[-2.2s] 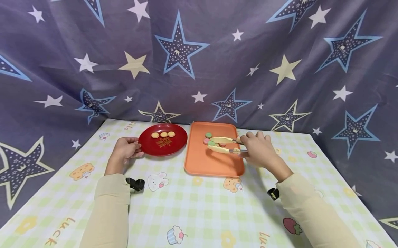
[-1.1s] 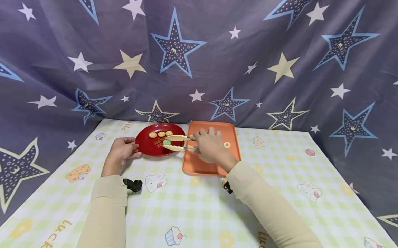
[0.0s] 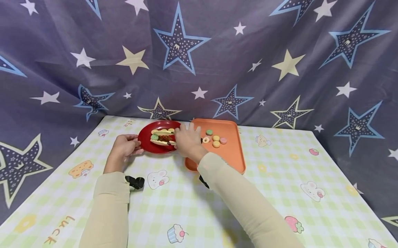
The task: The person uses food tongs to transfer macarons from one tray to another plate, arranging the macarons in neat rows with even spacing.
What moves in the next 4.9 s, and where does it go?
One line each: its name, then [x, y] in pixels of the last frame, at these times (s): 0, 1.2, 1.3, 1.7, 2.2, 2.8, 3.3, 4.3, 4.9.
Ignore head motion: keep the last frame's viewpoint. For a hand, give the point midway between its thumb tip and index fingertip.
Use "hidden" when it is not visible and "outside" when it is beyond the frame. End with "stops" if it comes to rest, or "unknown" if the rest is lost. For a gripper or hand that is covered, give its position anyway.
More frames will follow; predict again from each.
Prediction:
cream food tongs: [172, 138] [210, 134] [215, 134] [230, 136] [244, 143] [244, 144] [244, 142] [226, 133] [209, 132]
pink macaron: [223, 141] [223, 141] [223, 141] [223, 141] [223, 141] [223, 141] [223, 138] [205, 128] [189, 130]
right hand: [171, 139] [212, 137] [217, 138] [233, 141] [246, 148] [245, 149] [245, 146] [229, 136] [213, 137]

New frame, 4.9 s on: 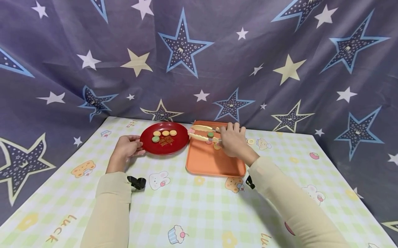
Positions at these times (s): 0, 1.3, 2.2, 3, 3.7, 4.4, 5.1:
cream food tongs: [211, 134] [185, 137] [183, 138] [195, 135] [221, 140] [236, 147] [238, 149]
pink macaron: [191, 132] [165, 136] stops
right hand: [214, 139] [186, 139] [183, 141] [198, 138] [223, 143] [239, 151] [240, 154]

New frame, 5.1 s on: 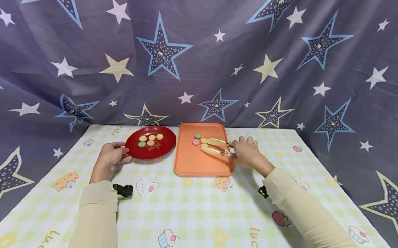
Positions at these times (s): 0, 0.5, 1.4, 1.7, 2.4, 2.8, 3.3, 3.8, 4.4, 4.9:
cream food tongs: [224, 148] [223, 150] [216, 145] [209, 143] [191, 142] [184, 142] [178, 141] [176, 142] [177, 141] [190, 140]
yellow macaron: [205, 146] [205, 147] [198, 141] [190, 138] [172, 140] [166, 140] [160, 139] stops
right hand: [226, 153] [225, 155] [220, 150] [213, 147] [194, 146] [186, 147] [179, 145] [176, 146] [179, 147] [191, 146]

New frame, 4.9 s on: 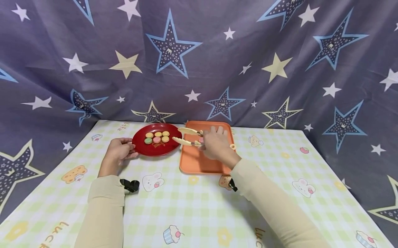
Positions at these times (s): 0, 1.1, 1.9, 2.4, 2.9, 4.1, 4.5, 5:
cream food tongs: [196, 138] [226, 141] [228, 143] [226, 140] [216, 137] [184, 140] [175, 143] [167, 145]
yellow macaron: [210, 139] [210, 139] [210, 139] [208, 136] [198, 131] [166, 137] [157, 140] [149, 144]
right hand: [197, 144] [228, 148] [228, 147] [227, 146] [218, 142] [187, 145] [179, 147] [171, 149]

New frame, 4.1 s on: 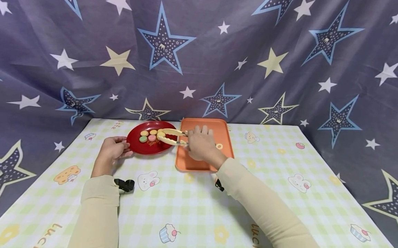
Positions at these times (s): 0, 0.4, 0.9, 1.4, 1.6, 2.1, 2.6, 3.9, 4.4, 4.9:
cream food tongs: [179, 138] [170, 141] [162, 143] [160, 145] [160, 145] [160, 144] [171, 140] [212, 139] stops
yellow macaron: [161, 135] [152, 138] [144, 143] [142, 145] stops
right hand: [183, 143] [174, 145] [166, 147] [162, 147] [162, 147] [163, 148] [174, 147] [213, 144] [216, 146] [215, 146]

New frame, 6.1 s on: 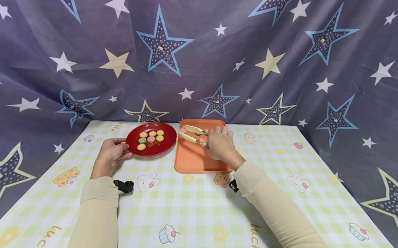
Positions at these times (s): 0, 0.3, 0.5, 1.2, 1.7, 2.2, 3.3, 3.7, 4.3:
cream food tongs: [201, 136] [194, 136] [188, 137] [173, 142] [169, 143] [168, 143] [190, 135] [201, 133] [215, 135]
pink macaron: [183, 130] [176, 132] [170, 133] [155, 141] [151, 143] stops
right hand: [202, 142] [196, 142] [190, 143] [174, 146] [170, 147] [170, 148] [190, 140] [201, 137] [213, 139]

